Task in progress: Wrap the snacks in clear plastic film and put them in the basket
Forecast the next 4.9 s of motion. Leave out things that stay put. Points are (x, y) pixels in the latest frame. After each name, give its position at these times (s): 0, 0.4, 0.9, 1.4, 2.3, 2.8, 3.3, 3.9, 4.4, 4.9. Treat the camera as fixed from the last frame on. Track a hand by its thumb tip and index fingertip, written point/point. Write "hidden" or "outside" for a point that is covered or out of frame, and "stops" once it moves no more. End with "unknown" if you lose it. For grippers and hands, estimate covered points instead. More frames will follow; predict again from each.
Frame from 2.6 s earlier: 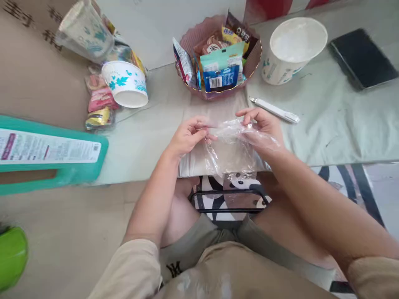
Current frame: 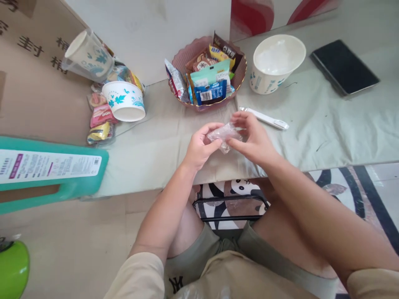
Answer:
clear plastic film: (224, 135) (220, 123) hidden hidden hidden hidden hidden hidden hidden hidden
clear plastic film: (101, 134) (101, 134) (101, 134) (101, 134) (101, 134) (96, 138) (94, 133) (186, 130) (198, 125) (212, 126)
red snack packet: hidden hidden hidden hidden hidden hidden (97, 123) (188, 131) (199, 128) (213, 128)
yellow snack packet: (100, 134) (100, 134) (100, 134) (100, 134) (100, 134) (95, 137) (92, 135) (174, 120) (186, 125) (209, 112)
white utility knife: (266, 119) (266, 119) (266, 119) (266, 119) (266, 119) (266, 119) (266, 119) (266, 119) (266, 119) (250, 113)
left hand: (225, 139)/(221, 126) (225, 122)/(212, 126) (266, 64)/(284, 57) (261, 75)/(269, 77) (175, 121)/(171, 126) (105, 131)/(102, 132) (82, 149)/(102, 147) (144, 131)/(156, 130) (199, 130)/(191, 122) (213, 128)/(204, 115)
right hand: (227, 140)/(232, 128) (251, 106)/(254, 112) (279, 84)/(285, 93) (275, 82)/(284, 90) (192, 132)/(197, 135) (170, 150)/(174, 153) (170, 151)/(174, 154) (181, 146)/(187, 143) (230, 128)/(232, 124) (252, 123)/(248, 119)

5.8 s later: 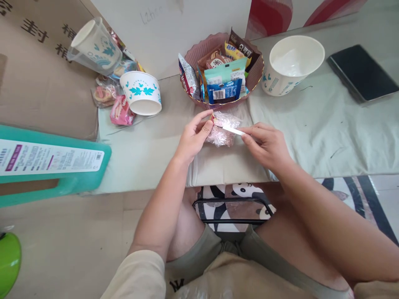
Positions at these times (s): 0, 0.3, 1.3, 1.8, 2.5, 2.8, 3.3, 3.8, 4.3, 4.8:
clear plastic film: (223, 130) (225, 129) (205, 128) (213, 133) (218, 140) (219, 144) (226, 137) (228, 140) (223, 150) (229, 160)
red snack packet: (222, 133) (223, 132) (203, 128) (210, 133) (227, 142) (222, 142) (223, 137) (228, 141) (223, 149) (223, 149)
yellow snack packet: hidden hidden (212, 129) (217, 136) (226, 132) (225, 134) (226, 128) (229, 131) (223, 137) (223, 137)
white utility knife: (233, 130) (234, 133) (275, 119) (278, 123) stops
left hand: (214, 120)/(216, 113) (215, 121)/(215, 113) (207, 135)/(200, 122) (201, 129)/(199, 132) (196, 135)/(195, 128) (198, 139)/(196, 133) (179, 135)/(179, 132) (213, 135)/(213, 134) (203, 160)/(203, 165) (206, 171)/(212, 167)
right hand: (241, 135)/(233, 133) (241, 137)/(233, 133) (271, 124)/(271, 119) (232, 146)/(226, 136) (244, 136)/(237, 134) (238, 148)/(223, 144) (275, 132)/(268, 135) (249, 136)/(244, 131) (253, 153)/(255, 156) (259, 162)/(252, 159)

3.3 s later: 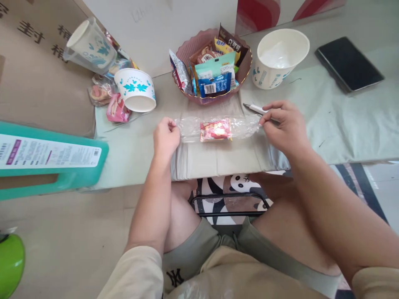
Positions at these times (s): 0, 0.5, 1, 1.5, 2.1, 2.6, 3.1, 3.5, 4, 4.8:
clear plastic film: (216, 129) (218, 132) (210, 138) (219, 150) (211, 150) (207, 143) (209, 141) stops
red snack packet: (216, 130) (220, 134) (214, 141) (214, 141) (214, 141) (214, 141) (214, 141) (213, 141) (214, 148) (213, 150)
yellow snack packet: (218, 121) (220, 124) (215, 130) (215, 130) (215, 130) (215, 130) (215, 130) (215, 130) (215, 130) (207, 139)
left hand: (174, 131)/(174, 127) (206, 128)/(206, 128) (195, 151)/(195, 156) (199, 163)/(206, 160) (186, 130)/(190, 128) (177, 118)/(178, 121) (173, 123)/(166, 119) (203, 141)/(207, 139) (192, 142)/(188, 145) (201, 120)/(208, 119)
right hand: (265, 124)/(258, 127) (240, 129)/(235, 124) (242, 144)/(245, 147) (250, 153)/(244, 152) (240, 145)/(238, 145) (234, 143)/(230, 139) (240, 138)/(237, 125) (235, 137)/(231, 140) (231, 131)/(225, 128) (216, 151)/(210, 139)

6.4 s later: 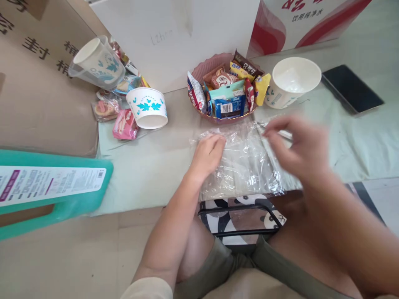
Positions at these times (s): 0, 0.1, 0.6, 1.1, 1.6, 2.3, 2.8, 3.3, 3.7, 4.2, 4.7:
clear plastic film: (240, 162) (240, 162) (230, 164) (229, 160) (232, 157) (236, 148) (228, 145) (226, 152) (229, 152) (233, 151) (233, 151)
left hand: (222, 138)/(227, 149) (223, 142)/(227, 146) (202, 144)/(201, 136) (217, 192)/(227, 188) (200, 186)/(206, 182) (199, 177)/(199, 169) (187, 154)/(187, 158) (187, 157)/(187, 163) (193, 158)/(189, 163) (227, 153)/(231, 141) (219, 155)/(218, 137)
right hand: (265, 129)/(258, 130) (248, 157)/(239, 154) (245, 165)/(236, 156) (252, 186)/(242, 171) (270, 166)/(265, 166) (267, 149)/(273, 155) (269, 142)/(266, 148) (268, 142)/(265, 147) (274, 144)/(276, 131) (237, 160)/(226, 142) (245, 159)/(244, 141)

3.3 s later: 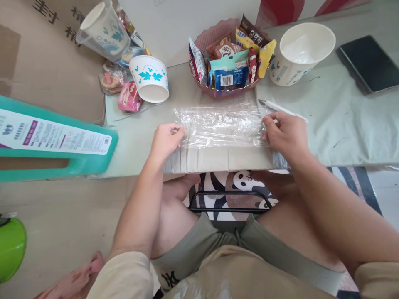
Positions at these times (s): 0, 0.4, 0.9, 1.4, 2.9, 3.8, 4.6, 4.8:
clear plastic film: (221, 127) (225, 128) (229, 128) (229, 128) (232, 138) (239, 147) (228, 140) (232, 139)
left hand: (183, 130)/(183, 136) (190, 132)/(185, 136) (222, 127)/(228, 117) (215, 131)/(216, 113) (215, 120)/(218, 125) (221, 127)/(219, 126) (210, 119)/(209, 112) (219, 123)/(214, 108)
right hand: (264, 119)/(261, 125) (270, 123)/(275, 109) (231, 135)/(223, 118) (240, 136)/(241, 119) (241, 127)/(251, 124) (241, 125)/(245, 122) (237, 126)/(247, 102) (235, 126)/(249, 99)

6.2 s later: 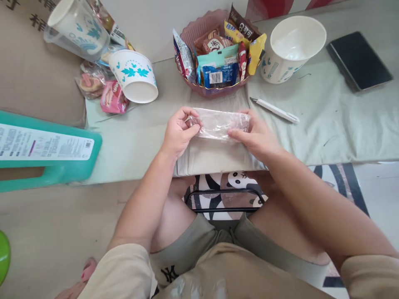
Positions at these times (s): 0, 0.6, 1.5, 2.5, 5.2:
clear plastic film: (218, 125) (226, 118) (236, 125) (285, 33) hidden
pink wrapped snack pack: (113, 98) (113, 98) (113, 98) (113, 98) (199, 121)
left hand: (200, 126)/(195, 116) (228, 124)/(229, 114) (235, 129)/(214, 132) (264, 70)/(280, 59) unknown
right hand: (226, 133)/(234, 124) (226, 124)/(229, 127) (238, 122)/(245, 122) (298, 79)/(303, 76) (211, 119)/(216, 118)

